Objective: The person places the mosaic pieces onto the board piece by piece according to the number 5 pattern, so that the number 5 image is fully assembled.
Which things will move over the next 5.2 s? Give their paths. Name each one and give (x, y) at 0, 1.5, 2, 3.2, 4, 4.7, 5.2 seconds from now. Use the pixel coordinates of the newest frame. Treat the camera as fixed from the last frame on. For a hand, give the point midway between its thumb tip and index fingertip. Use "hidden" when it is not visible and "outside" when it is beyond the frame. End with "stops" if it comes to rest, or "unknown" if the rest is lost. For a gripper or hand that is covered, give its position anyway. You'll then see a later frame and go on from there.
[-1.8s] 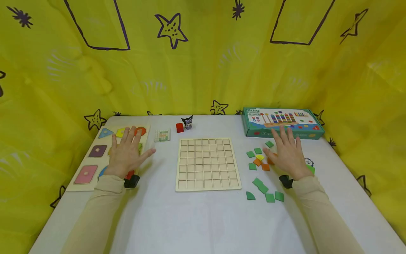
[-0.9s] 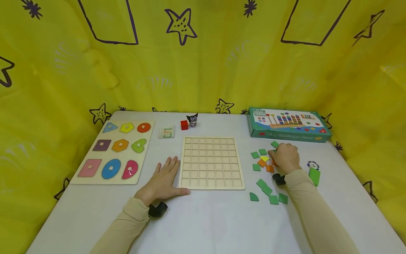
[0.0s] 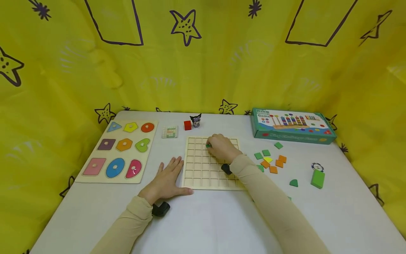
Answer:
green square tile: (266, 152) (266, 152) (266, 152) (216, 145) stops
right hand: (211, 147) (270, 149) (269, 153) (219, 145) (216, 147) (265, 142) (282, 146)

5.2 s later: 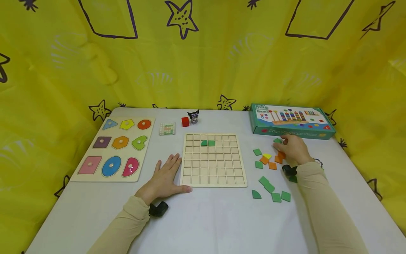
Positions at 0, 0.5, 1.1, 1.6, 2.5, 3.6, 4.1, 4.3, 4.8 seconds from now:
green square tile: (277, 141) (277, 143) (255, 137) (225, 139) (218, 143) stops
green square tile: (258, 152) (258, 152) (258, 152) (258, 152) (258, 152) (257, 151) (250, 147) (245, 145) (231, 141)
right hand: (281, 142) (281, 143) (258, 137) (228, 139) (222, 145) (261, 152) (254, 147) (249, 145) (234, 141)

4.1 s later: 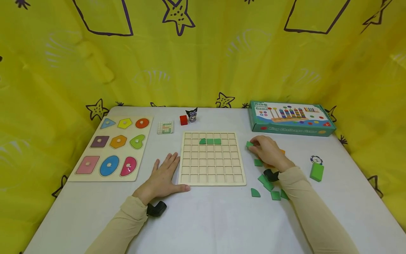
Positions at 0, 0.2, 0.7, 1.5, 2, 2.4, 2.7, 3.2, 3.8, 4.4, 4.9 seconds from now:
green square tile: (249, 145) (244, 143) (229, 139) (224, 141) stops
orange square tile: (278, 157) (278, 157) (278, 157) (278, 157) (278, 157) (278, 157) (278, 157) (277, 156) (276, 155) (230, 143) (203, 147)
right hand: (253, 145) (248, 143) (233, 139) (228, 142) (242, 141) (270, 151) (278, 155) (280, 157) (277, 156) (231, 144) (207, 149)

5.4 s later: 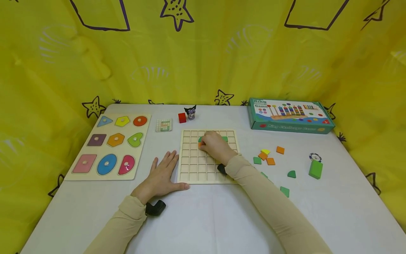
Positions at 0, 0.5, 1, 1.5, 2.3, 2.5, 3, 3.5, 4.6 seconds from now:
orange square tile: (270, 162) (270, 161) (270, 160) (270, 161) (213, 149) (204, 150) (201, 152) stops
right hand: (203, 148) (230, 146) (273, 159) (274, 162) (217, 150) (208, 153) (204, 155) (220, 151) (285, 152)

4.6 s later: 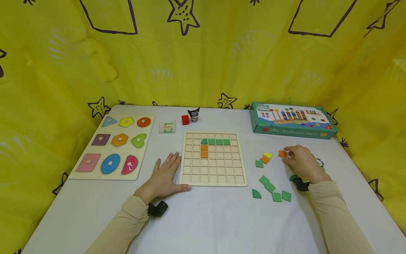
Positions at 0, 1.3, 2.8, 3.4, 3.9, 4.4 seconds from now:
orange square tile: (282, 154) (219, 152) (212, 155) stops
orange square tile: (265, 159) (265, 159) hidden (265, 159) (257, 156) (224, 154)
right hand: (287, 155) (222, 153) (252, 157) (269, 161) (261, 158) (226, 155)

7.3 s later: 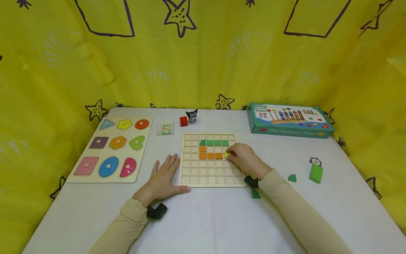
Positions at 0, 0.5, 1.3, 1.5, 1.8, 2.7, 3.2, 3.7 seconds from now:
green square tile: hidden hidden (256, 164) (257, 164) (256, 161) (230, 163) stops
right hand: (229, 155) (228, 158) (261, 162) (262, 166) (262, 162) (234, 163) (231, 166) (259, 169)

